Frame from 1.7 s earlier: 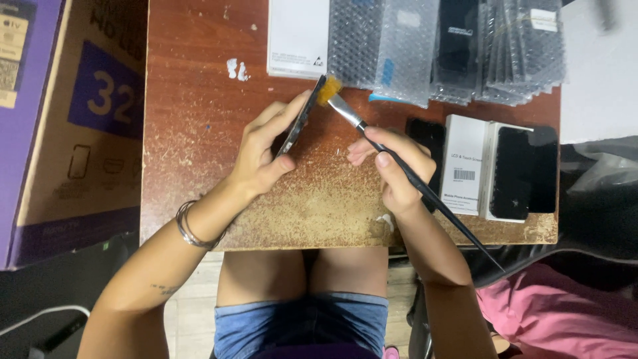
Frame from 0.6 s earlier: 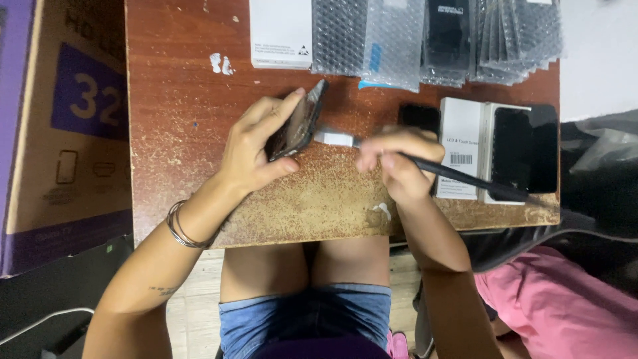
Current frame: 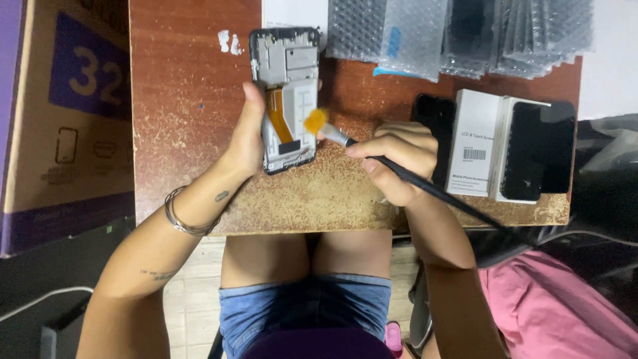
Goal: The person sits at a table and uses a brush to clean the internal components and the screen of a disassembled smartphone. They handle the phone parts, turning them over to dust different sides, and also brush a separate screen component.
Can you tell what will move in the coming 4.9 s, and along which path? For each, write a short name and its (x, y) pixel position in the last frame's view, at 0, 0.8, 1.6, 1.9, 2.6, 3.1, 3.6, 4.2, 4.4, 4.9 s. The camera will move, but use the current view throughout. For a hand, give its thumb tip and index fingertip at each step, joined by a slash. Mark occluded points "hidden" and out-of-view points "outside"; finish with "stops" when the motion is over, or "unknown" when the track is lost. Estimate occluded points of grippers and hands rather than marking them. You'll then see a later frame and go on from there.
cracked smartphone screen assembly: (287, 100) (297, 106) (297, 106) (292, 102) (341, 116) (348, 114) (348, 113) (347, 113) (346, 112) (328, 101)
long black brush with yellow bristles: (417, 182) (395, 177) (410, 189) (398, 174) (388, 158) stops
left hand: (255, 87)/(324, 99) (261, 109)/(327, 124) (255, 93)/(328, 116) (252, 91)/(324, 107) (313, 142)/(329, 104) (312, 143)/(331, 103) (316, 146)/(330, 104) (317, 143)/(328, 104) (317, 142)/(328, 107) (295, 114)/(315, 97)
right hand: (365, 160)/(348, 152) (357, 162)/(329, 149) (349, 177)/(321, 175) (364, 159)/(335, 156) (345, 128)/(367, 98) (349, 127)/(375, 97) (351, 128)/(377, 94) (349, 129)/(375, 97) (347, 128)/(374, 96) (359, 127)/(380, 82)

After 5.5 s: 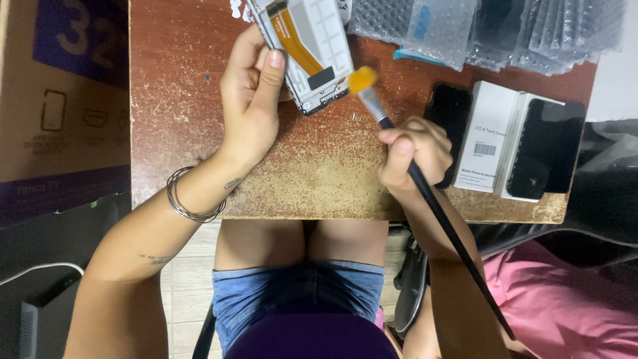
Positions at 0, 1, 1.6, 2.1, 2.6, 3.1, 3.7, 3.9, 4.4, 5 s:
cracked smartphone screen assembly: (302, 38) (361, 58) (351, 43) (347, 32) (346, 30) (349, 32) (331, 40) (330, 47) (338, 67) (321, 51)
long black brush with yellow bristles: (431, 199) (403, 157) (438, 135) (436, 153) (453, 147) (461, 143) (483, 129) (467, 131) (510, 148) (516, 158)
left hand: (277, 54)/(282, 23) (316, 96)/(331, 67) (311, 86)/(325, 57) (298, 66)/(318, 40) (294, 59)/(319, 33) (290, 60)/(321, 32) (283, 57)/(302, 33) (303, 49)/(317, 21) (311, 69)/(323, 45) (297, 54)/(312, 30)
right hand: (402, 139)/(389, 139) (370, 154)/(384, 127) (417, 111)/(413, 96) (407, 133)/(400, 118) (426, 130)/(416, 114) (432, 110)/(420, 94) (459, 96)/(451, 73) (449, 104)/(439, 75) (473, 110)/(432, 112) (451, 118)/(410, 126)

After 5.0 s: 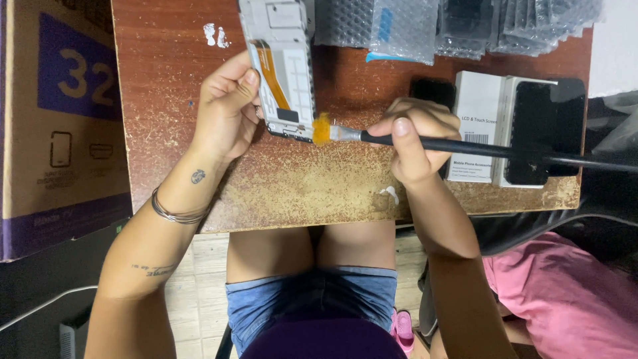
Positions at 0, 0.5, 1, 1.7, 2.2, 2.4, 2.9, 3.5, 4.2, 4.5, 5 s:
cracked smartphone screen assembly: (282, 68) (270, 55) (257, 50) (240, 80) (264, 96) (270, 107) (276, 113) (281, 116) (287, 119) (285, 115) (280, 106)
long black brush with yellow bristles: (474, 150) (459, 167) (423, 199) (402, 211) (403, 189) (384, 179) (392, 159) (379, 156) (349, 168) (351, 160) (348, 187)
left hand: (259, 74)/(271, 50) (244, 65)/(251, 44) (232, 61)/(235, 48) (155, 54)/(258, 36) (238, 57)/(258, 66) (262, 74)/(263, 74) (276, 85)/(269, 78) (270, 83)/(282, 72) (242, 74)/(293, 65) (240, 73)/(292, 65) (225, 66)/(278, 66)
right hand: (401, 118)/(372, 129) (378, 123)/(358, 128) (377, 135)/(366, 126) (332, 172)/(322, 158) (334, 178)/(319, 167) (344, 168)/(328, 152) (359, 138)/(347, 121) (336, 118)/(336, 99) (308, 134)/(303, 120) (322, 128)/(315, 115) (301, 154)/(293, 145)

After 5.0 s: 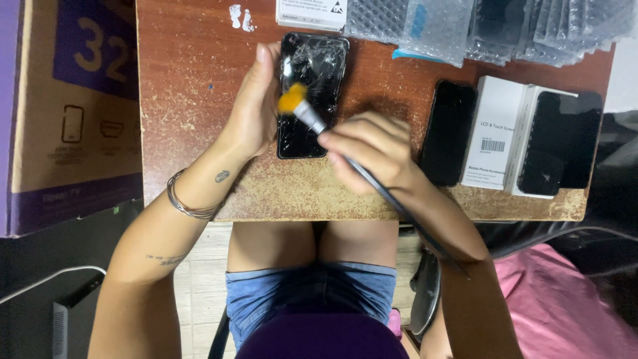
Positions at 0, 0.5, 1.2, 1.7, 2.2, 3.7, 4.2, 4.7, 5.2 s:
cracked smartphone screen assembly: (310, 96) (302, 86) (282, 67) (274, 70) (284, 75) (308, 103) (273, 84) (295, 96) (304, 88)
long black brush with yellow bristles: (375, 183) (370, 169) (371, 207) (388, 197) (414, 224) (371, 152) (410, 204) (392, 178) (406, 130)
left hand: (262, 49)/(310, 53) (255, 42)/(259, 27) (238, 33)/(253, 34) (218, 28)/(234, 19) (241, 36)/(258, 35) (276, 55)/(310, 41) (245, 30)/(259, 19) (237, 30)/(301, 10) (276, 56)/(292, 31)
right hand: (329, 147)/(322, 137) (338, 138)/(329, 135) (321, 172)/(312, 169) (334, 158)/(329, 155) (353, 160)/(354, 161) (343, 121)/(345, 104) (334, 170)/(328, 166) (333, 138)/(331, 124) (337, 114)/(338, 101)

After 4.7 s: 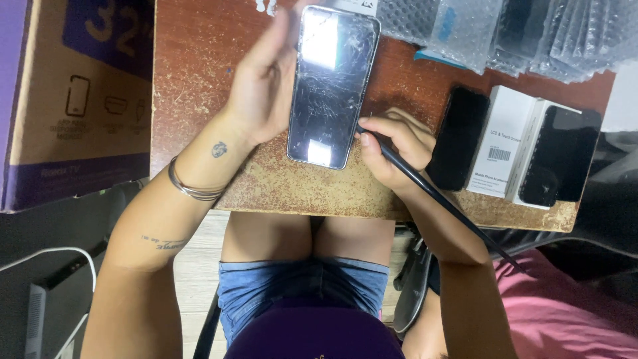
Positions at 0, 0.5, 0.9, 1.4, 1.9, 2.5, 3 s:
cracked smartphone screen assembly: (331, 88) (334, 80) (283, 48) (297, 41) (343, 67) (337, 73) (335, 69)
long black brush with yellow bristles: (419, 179) (430, 132) (408, 173) (416, 178) (422, 171) (447, 149) (413, 165)
left hand: (284, 12)/outside (310, 44)/(329, 19) (232, 6)/(246, 8) outside (338, 74)/(327, 1) (335, 61)/(323, 51) (331, 52)/(330, 32)
right hand: (362, 133)/(361, 119) (361, 109)/(363, 96) (375, 131)/(386, 128) (373, 126)/(386, 122) (364, 120)/(370, 109) (433, 117)/(444, 109) (381, 118)/(387, 115)

